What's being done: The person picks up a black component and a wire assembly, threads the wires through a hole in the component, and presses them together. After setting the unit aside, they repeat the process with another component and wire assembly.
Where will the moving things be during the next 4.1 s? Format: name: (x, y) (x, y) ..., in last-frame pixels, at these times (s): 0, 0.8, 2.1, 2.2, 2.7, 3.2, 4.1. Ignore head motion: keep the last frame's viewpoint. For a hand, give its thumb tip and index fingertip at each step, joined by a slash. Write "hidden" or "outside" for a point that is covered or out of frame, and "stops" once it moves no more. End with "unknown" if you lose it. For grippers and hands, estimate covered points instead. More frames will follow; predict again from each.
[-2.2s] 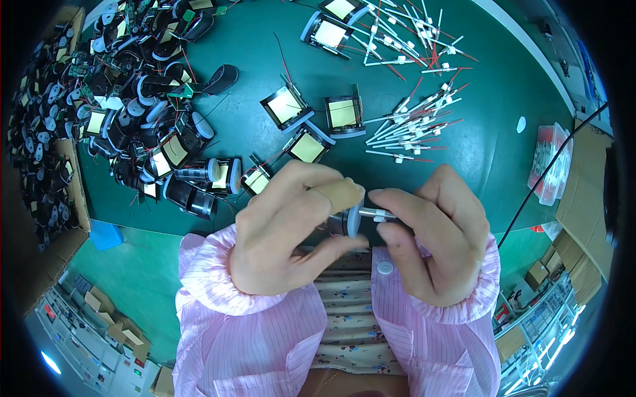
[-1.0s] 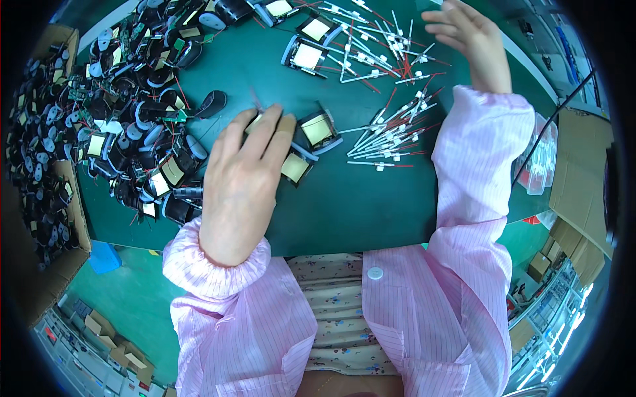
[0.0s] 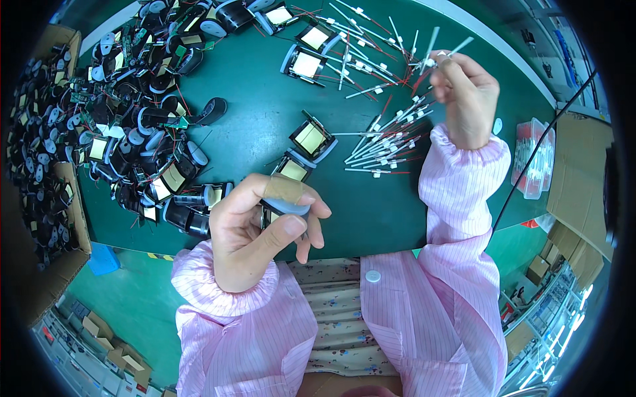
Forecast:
black component with grey cap: (281, 210) (305, 216) (319, 214) (325, 223) (330, 241) stops
white tube wire assembly with red leads: (431, 62) (380, 207) (429, 191) (424, 196) (426, 241) (418, 254) (402, 271)
left hand: (296, 219)/(307, 200) (344, 223)/(340, 224) (338, 229)/(338, 172) (343, 237)/(330, 173) (353, 266)/(329, 214) (350, 264)/(331, 221) (345, 251)/(345, 214)
right hand: (438, 56)/(431, 55) (379, 218)/(363, 206) (385, 219)/(389, 206) (393, 214)/(389, 204) (380, 240)/(388, 227) (369, 244)/(375, 232) (378, 238)/(373, 229)

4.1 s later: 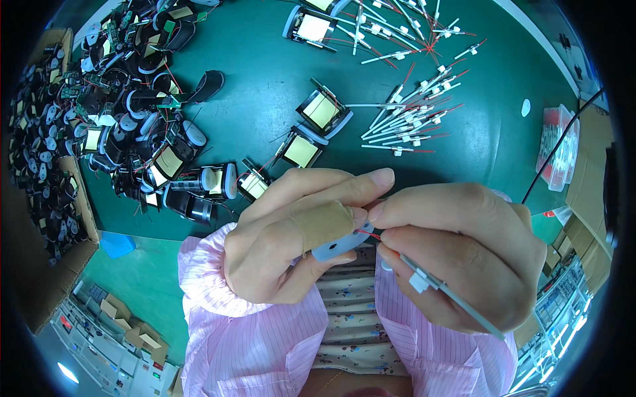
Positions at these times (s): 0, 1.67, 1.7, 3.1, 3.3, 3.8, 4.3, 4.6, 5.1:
black component with grey cap: (340, 242) (327, 207) (332, 219) hidden hidden hidden hidden hidden hidden
white tube wire assembly with red leads: (425, 278) (358, 208) (363, 217) hidden hidden hidden hidden hidden hidden
black component with grey cap: (208, 85) (208, 85) (208, 85) (225, 177) (245, 175) (312, 189) (294, 184) (301, 194) (340, 187)
white tube wire assembly with red leads: hidden hidden hidden (430, 75) (436, 147) (402, 199) (407, 198) (446, 151) (442, 164)
left hand: (360, 246)/(362, 207) (340, 233)/(333, 186) (341, 238)/(334, 191) (247, 159)/(248, 138) (282, 192)/(290, 181) (354, 226)/(356, 220) (331, 213)/(336, 203) (290, 207)/(317, 126) (346, 205)/(332, 148)
right hand: (399, 233)/(395, 226) (372, 214)/(371, 200) (373, 222)/(372, 208) (454, 92)/(442, 66) (426, 162)/(419, 134) (368, 225)/(360, 196) (363, 215)/(361, 201) (415, 178)/(406, 166) (396, 176)/(403, 155)

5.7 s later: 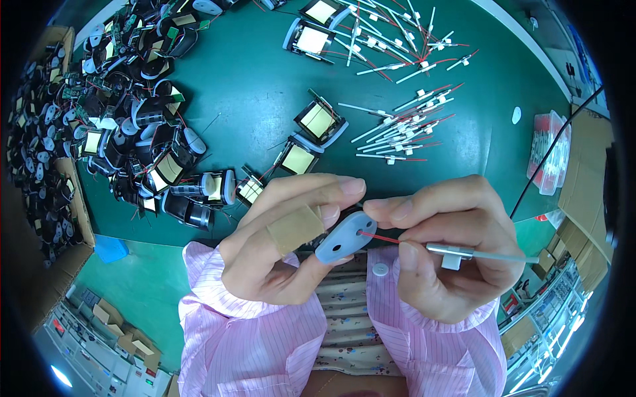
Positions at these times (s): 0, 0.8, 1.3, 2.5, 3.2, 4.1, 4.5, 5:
black component with grey cap: (343, 238) (342, 240) (340, 232) (334, 221) hidden hidden hidden hidden
white tube wire assembly with red leads: (452, 252) (412, 280) (400, 241) (362, 222) hidden hidden hidden hidden
black component with grey cap: hidden hidden hidden hidden hidden (188, 99) (194, 214) (304, 189)
white tube wire assembly with red leads: hidden hidden hidden hidden hidden (422, 98) (408, 180) (388, 219)
left hand: (350, 244)/(332, 205) (348, 236)/(331, 204) (346, 257)/(347, 195) (340, 225)/(339, 191) (187, 164)/(187, 140) (188, 113)/(161, 87) (127, 176)/(211, 153) (351, 228)/(343, 219)
right hand: (403, 239)/(414, 233) (362, 244)/(385, 234) (376, 255)/(368, 222) (379, 215)/(385, 208) outside (418, 109)/(414, 91) (424, 183)/(420, 160) (380, 224)/(386, 203)

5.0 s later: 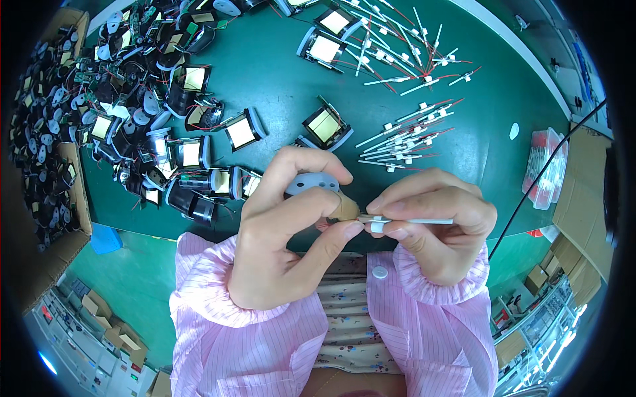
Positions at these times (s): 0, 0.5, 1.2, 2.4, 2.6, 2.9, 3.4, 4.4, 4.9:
black component with grey cap: (311, 189) (309, 203) (337, 233) (337, 237) (335, 237) (334, 239) (329, 237) (325, 232) (324, 232)
white tube wire assembly with red leads: (390, 220) (416, 229) (445, 232) (429, 261) (424, 260) (422, 266) (422, 265) (416, 261) (411, 266)
left hand: (354, 228)/(347, 219) (346, 239)/(347, 233) (363, 243)/(346, 195) (367, 253)/(351, 202) (365, 254)/(345, 203) (364, 252)/(340, 206) (359, 257)/(341, 201) (351, 235)/(331, 197) (349, 247)/(334, 191)
right hand: (381, 225)/(389, 205) (359, 251)/(365, 228) (385, 233)/(398, 225) (375, 243)/(386, 228) (372, 242)/(384, 223) (372, 245)/(385, 229) (368, 244)/(381, 228) (362, 237)/(378, 221) (360, 237)/(378, 224)

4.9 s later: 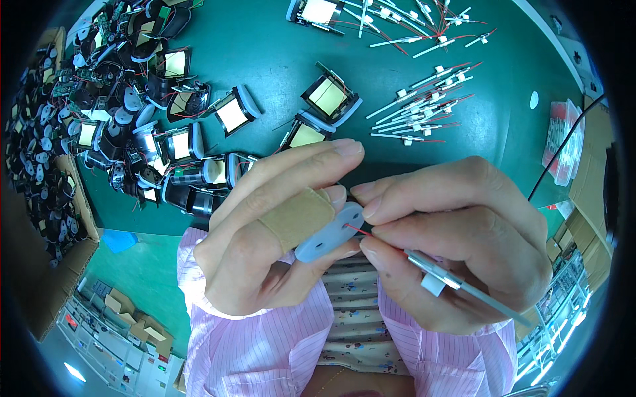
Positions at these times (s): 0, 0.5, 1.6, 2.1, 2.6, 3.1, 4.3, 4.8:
black component with grey cap: (329, 233) (327, 232) (333, 224) (331, 225) (331, 228) (324, 210) (335, 186) (397, 47)
white tube wire assembly with red leads: (437, 273) (442, 267) (441, 256) (441, 250) (438, 253) (415, 218) (364, 188) (449, 52)
black component with grey cap: (234, 111) (234, 111) (234, 111) (234, 111) (234, 111) (234, 111) (234, 111) (186, 133)
left hand: (362, 246)/(339, 183) (365, 246)/(332, 177) (357, 231)/(329, 174) (356, 226)/(334, 177) (352, 228)/(335, 182) (355, 218)/(323, 134) (335, 209)/(325, 169) (231, 127)/(216, 93)
right hand: (375, 234)/(398, 223) (369, 235)/(380, 216) (374, 226)/(396, 206) (380, 212)/(395, 202) (372, 223)/(375, 215) (408, 263)/(423, 179) (364, 205)/(376, 192) (453, 61)/(446, 73)

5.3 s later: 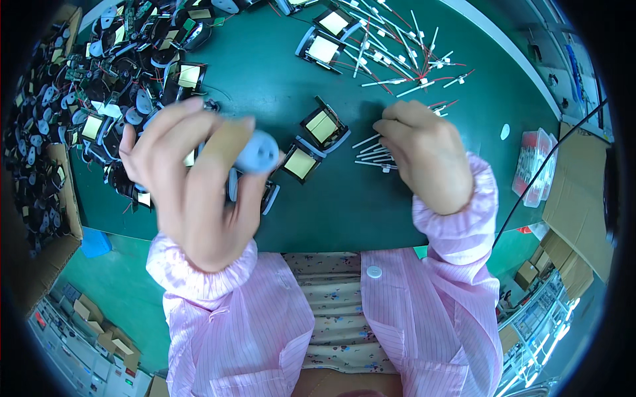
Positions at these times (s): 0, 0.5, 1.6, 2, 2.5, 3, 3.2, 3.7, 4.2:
black component with grey cap: (254, 154) (259, 163) (299, 201) (285, 191) (320, 223) (323, 227) (325, 224) (324, 220) (319, 215)
white tube wire assembly with red leads: hidden (423, 170) (423, 215) (408, 215) (431, 223) (419, 243) (416, 242) (405, 244) (379, 228)
left hand: (253, 152)/(240, 121) (286, 185)/(296, 159) (335, 240)/(337, 227) (327, 228)/(331, 211) (342, 234)/(326, 180) (347, 242)/(335, 190) (351, 242)/(335, 186) (342, 221)/(325, 185) (325, 226)/(321, 167)
right hand: (395, 141)/(392, 135) (433, 162)/(431, 146) (370, 238)/(375, 212) (362, 225)/(366, 210) (376, 227)/(383, 219) (374, 231)/(379, 216) (370, 227)/(377, 212) (360, 216)/(376, 205) (375, 255)/(376, 201)

